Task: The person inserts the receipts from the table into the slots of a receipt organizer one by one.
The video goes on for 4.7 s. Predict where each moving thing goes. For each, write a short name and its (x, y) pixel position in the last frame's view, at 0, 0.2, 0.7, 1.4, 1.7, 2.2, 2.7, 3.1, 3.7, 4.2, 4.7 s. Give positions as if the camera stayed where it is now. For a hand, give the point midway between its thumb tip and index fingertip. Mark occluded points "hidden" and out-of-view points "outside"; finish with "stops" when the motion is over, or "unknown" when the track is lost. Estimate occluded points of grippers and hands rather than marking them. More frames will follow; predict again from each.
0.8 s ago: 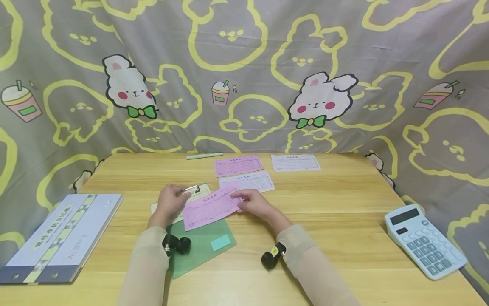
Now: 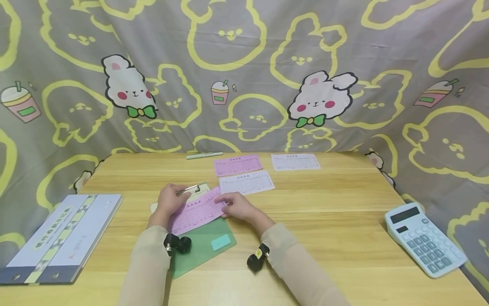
pink receipt: (198, 212) (198, 212) (198, 213) (192, 212) (191, 211) (191, 211) (191, 210) (190, 209) (190, 206) stops
right hand: (218, 208) (219, 208) (221, 208) (212, 210) (211, 209) (207, 211) (206, 210) (207, 209) (205, 207) (203, 205) (203, 203)

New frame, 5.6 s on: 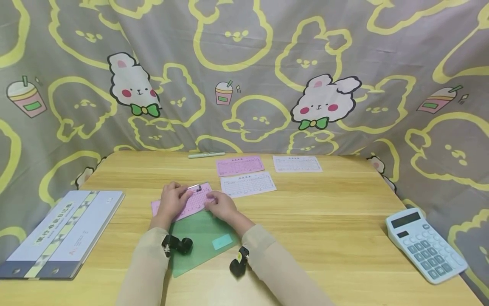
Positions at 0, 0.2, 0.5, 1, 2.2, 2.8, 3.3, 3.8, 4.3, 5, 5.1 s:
white receipt: (248, 184) (248, 184) (248, 184) (246, 185) (248, 184) (250, 184) (251, 184) (254, 186) (254, 185) stops
right hand: (204, 201) (204, 201) (215, 195) (257, 178) (268, 179) (269, 180) (270, 179) (271, 183) (274, 184) (281, 191) (281, 189)

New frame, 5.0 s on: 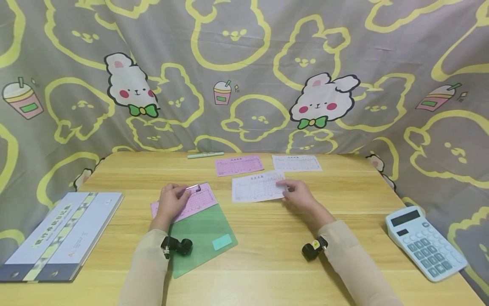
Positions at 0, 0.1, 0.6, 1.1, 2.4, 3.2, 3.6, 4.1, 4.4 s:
white receipt: (259, 187) (257, 185) (244, 187) (224, 203) (198, 212) (193, 210) stops
right hand: (280, 190) (281, 189) (269, 190) (247, 201) (222, 209) (213, 209) (211, 207) (210, 211) (208, 210)

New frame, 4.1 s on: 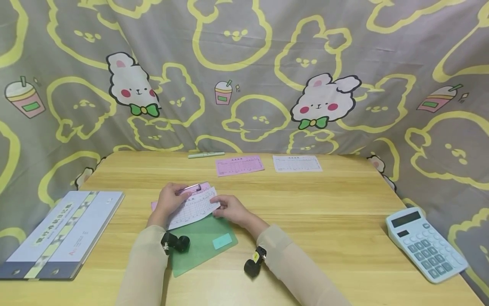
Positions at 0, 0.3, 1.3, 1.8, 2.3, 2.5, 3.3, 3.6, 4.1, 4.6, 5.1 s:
right hand: (210, 210) (208, 210) (212, 203) (208, 204) (207, 202) stops

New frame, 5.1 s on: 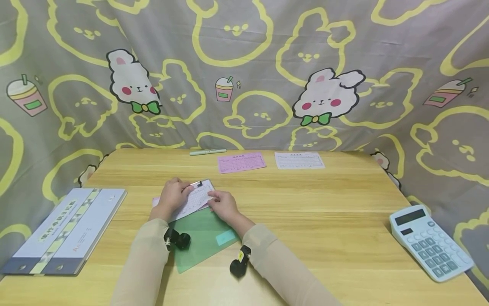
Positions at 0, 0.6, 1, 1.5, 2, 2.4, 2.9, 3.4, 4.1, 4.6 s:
right hand: (207, 199) (207, 199) (207, 200) (207, 199) (207, 200) (209, 199) (253, 180) (301, 158) (314, 163) (311, 167)

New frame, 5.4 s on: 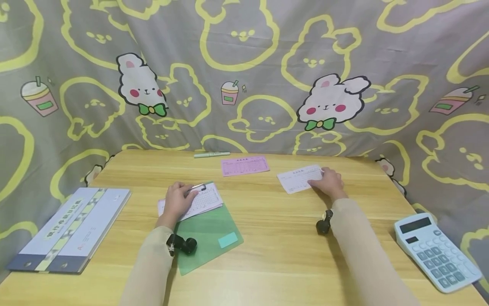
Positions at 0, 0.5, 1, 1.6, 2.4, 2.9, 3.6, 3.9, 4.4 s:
white receipt: (301, 178) (296, 179) (297, 178) (298, 179) (289, 178) (288, 183) (260, 183) (239, 193) (216, 207)
right hand: (317, 175) (312, 179) (312, 177) (314, 174) (311, 178) (312, 186) (285, 181) (264, 188) (243, 198)

